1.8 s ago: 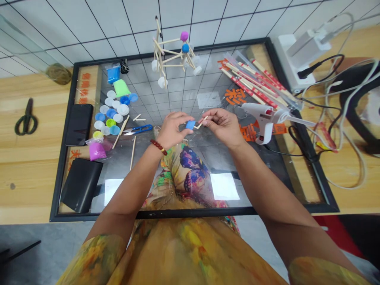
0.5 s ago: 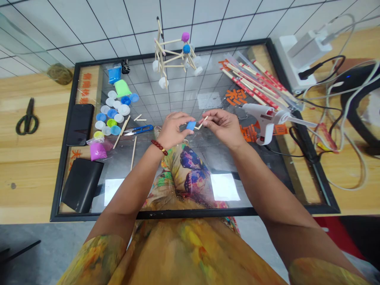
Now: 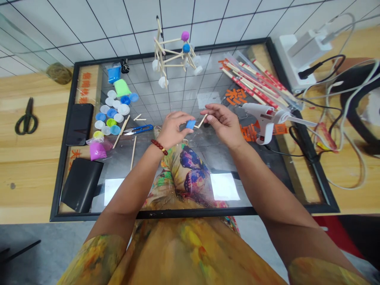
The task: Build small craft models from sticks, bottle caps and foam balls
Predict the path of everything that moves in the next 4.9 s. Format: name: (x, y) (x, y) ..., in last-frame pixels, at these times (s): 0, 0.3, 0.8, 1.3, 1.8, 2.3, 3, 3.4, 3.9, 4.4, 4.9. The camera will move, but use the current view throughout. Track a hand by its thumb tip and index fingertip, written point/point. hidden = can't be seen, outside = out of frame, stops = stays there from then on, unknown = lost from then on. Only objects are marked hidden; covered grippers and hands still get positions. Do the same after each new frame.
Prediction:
short wooden stick: hidden hidden hidden hidden (177, 142) (177, 142) (170, 138) (168, 134) (165, 133) (158, 126) (216, 125)
left hand: (192, 130)/(195, 120) (191, 130)/(195, 115) (191, 130)/(195, 117) (189, 131)/(194, 110) (185, 122)/(188, 101) (168, 127)/(177, 127) (175, 138)/(167, 142) (164, 137)/(164, 135) (163, 135)/(164, 134) (158, 128)/(161, 125) (193, 133)/(191, 130)
right hand: (206, 116)/(204, 107) (204, 117)/(204, 109) (203, 118)/(204, 109) (208, 120)/(206, 113) (211, 115)/(209, 111) (215, 111)/(211, 110) (216, 112)/(211, 111) (213, 119)/(206, 111) (209, 132)/(199, 120) (211, 128)/(207, 121) (215, 116)/(206, 120)

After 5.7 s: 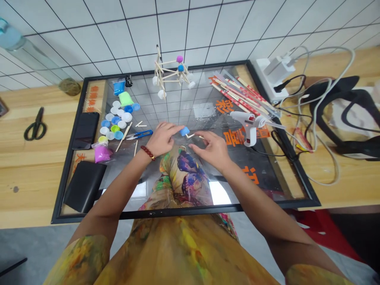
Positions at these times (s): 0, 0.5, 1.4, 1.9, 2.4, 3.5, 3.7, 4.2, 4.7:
short wooden stick: (201, 138) (211, 124) (203, 128) (203, 128) (202, 131) (202, 130) (202, 130) (202, 130) hidden
left hand: (170, 139)/(185, 129) (184, 139)/(187, 127) (186, 140)/(186, 132) (185, 140)/(186, 132) (187, 141)/(186, 132) (185, 141)/(187, 126) (186, 142)/(187, 124) (185, 139)/(186, 130) (177, 136)/(184, 124)
right hand: (192, 144)/(194, 135) (203, 124)/(203, 130) (194, 126)/(199, 129) (194, 127)/(198, 127) (191, 130)/(195, 129) (191, 130)/(193, 127) (191, 130)/(193, 126) (190, 131)/(193, 127) (193, 129)/(196, 124)

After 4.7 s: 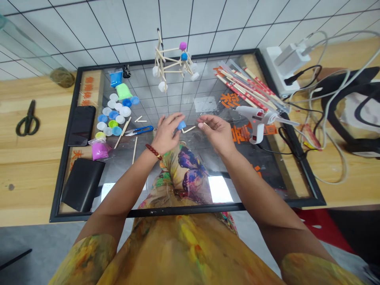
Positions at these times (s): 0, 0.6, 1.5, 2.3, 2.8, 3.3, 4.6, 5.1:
short wooden stick: hidden hidden (200, 133) (202, 122) (202, 123) (198, 121) (207, 113) (203, 118)
left hand: (178, 132)/(186, 119) (173, 127)/(176, 114) (172, 132)/(185, 121) (185, 123)/(186, 121) (186, 127)/(186, 122) stops
right hand: (196, 125)/(199, 119) (199, 124)/(197, 116) (199, 135)/(193, 132) (198, 121)/(194, 121) (203, 121)/(199, 121) (204, 121)/(200, 123) (207, 114)/(211, 107) (206, 121)/(202, 116)

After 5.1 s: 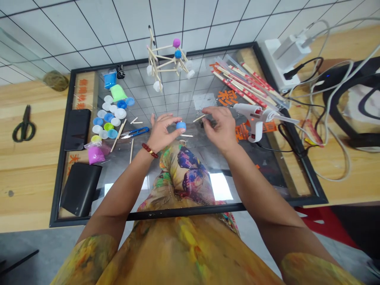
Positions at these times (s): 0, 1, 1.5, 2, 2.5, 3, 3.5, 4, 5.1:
short wooden stick: (199, 118) (196, 124) (185, 124) stops
left hand: (184, 130)/(183, 122) (178, 126)/(179, 123) (174, 124)/(176, 122) (176, 127)/(179, 123) (175, 127)/(179, 124) (174, 120)/(178, 123) (181, 127)/(179, 125) (168, 125)/(176, 120) (171, 116)/(173, 117)
right hand: (203, 121)/(198, 115) (202, 123)/(198, 126) (192, 124)/(189, 126) (191, 125)/(188, 127) (194, 121)/(189, 123) (190, 124)/(189, 123) (179, 142)/(182, 136) stops

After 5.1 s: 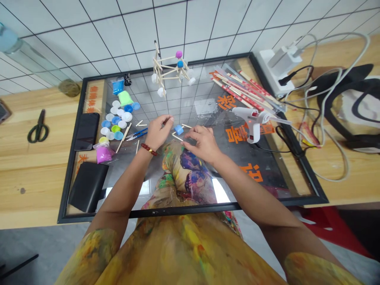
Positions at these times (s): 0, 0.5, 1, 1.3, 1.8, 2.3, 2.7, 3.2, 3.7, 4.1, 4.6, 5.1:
blue bottle cap with glued sticks: (179, 130) (177, 126) (182, 122) (181, 122) (181, 123) stops
left hand: (175, 119)/(176, 120) (183, 126)/(180, 124) (183, 122)/(180, 117) (184, 126)/(182, 119) (187, 125)/(181, 121) (187, 127)/(183, 122) stops
right hand: (183, 142)/(183, 139) (186, 139)/(184, 140) (189, 127)/(189, 126) (192, 125)/(191, 125) stops

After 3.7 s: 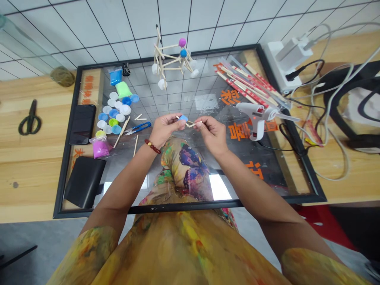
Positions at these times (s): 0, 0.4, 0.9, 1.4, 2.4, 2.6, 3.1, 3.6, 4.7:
blue bottle cap with glued sticks: (183, 119) (184, 119) (184, 120) (184, 120) (181, 117) (184, 120) (187, 129) stops
left hand: (189, 122)/(184, 116) (189, 122)/(184, 117) (189, 122)/(184, 117) (189, 123)/(184, 117) (185, 120)/(179, 115) (187, 125)/(182, 116) (187, 135)/(190, 125) (183, 138)/(187, 129) (185, 137)/(190, 127)
right hand: (196, 121)/(194, 125) (196, 120)/(194, 123) (197, 120)/(194, 122) (196, 120)/(193, 122) (192, 126)/(196, 113) (194, 124)/(196, 116) (193, 127)/(194, 121) (192, 126)/(192, 123) (195, 124)/(196, 117)

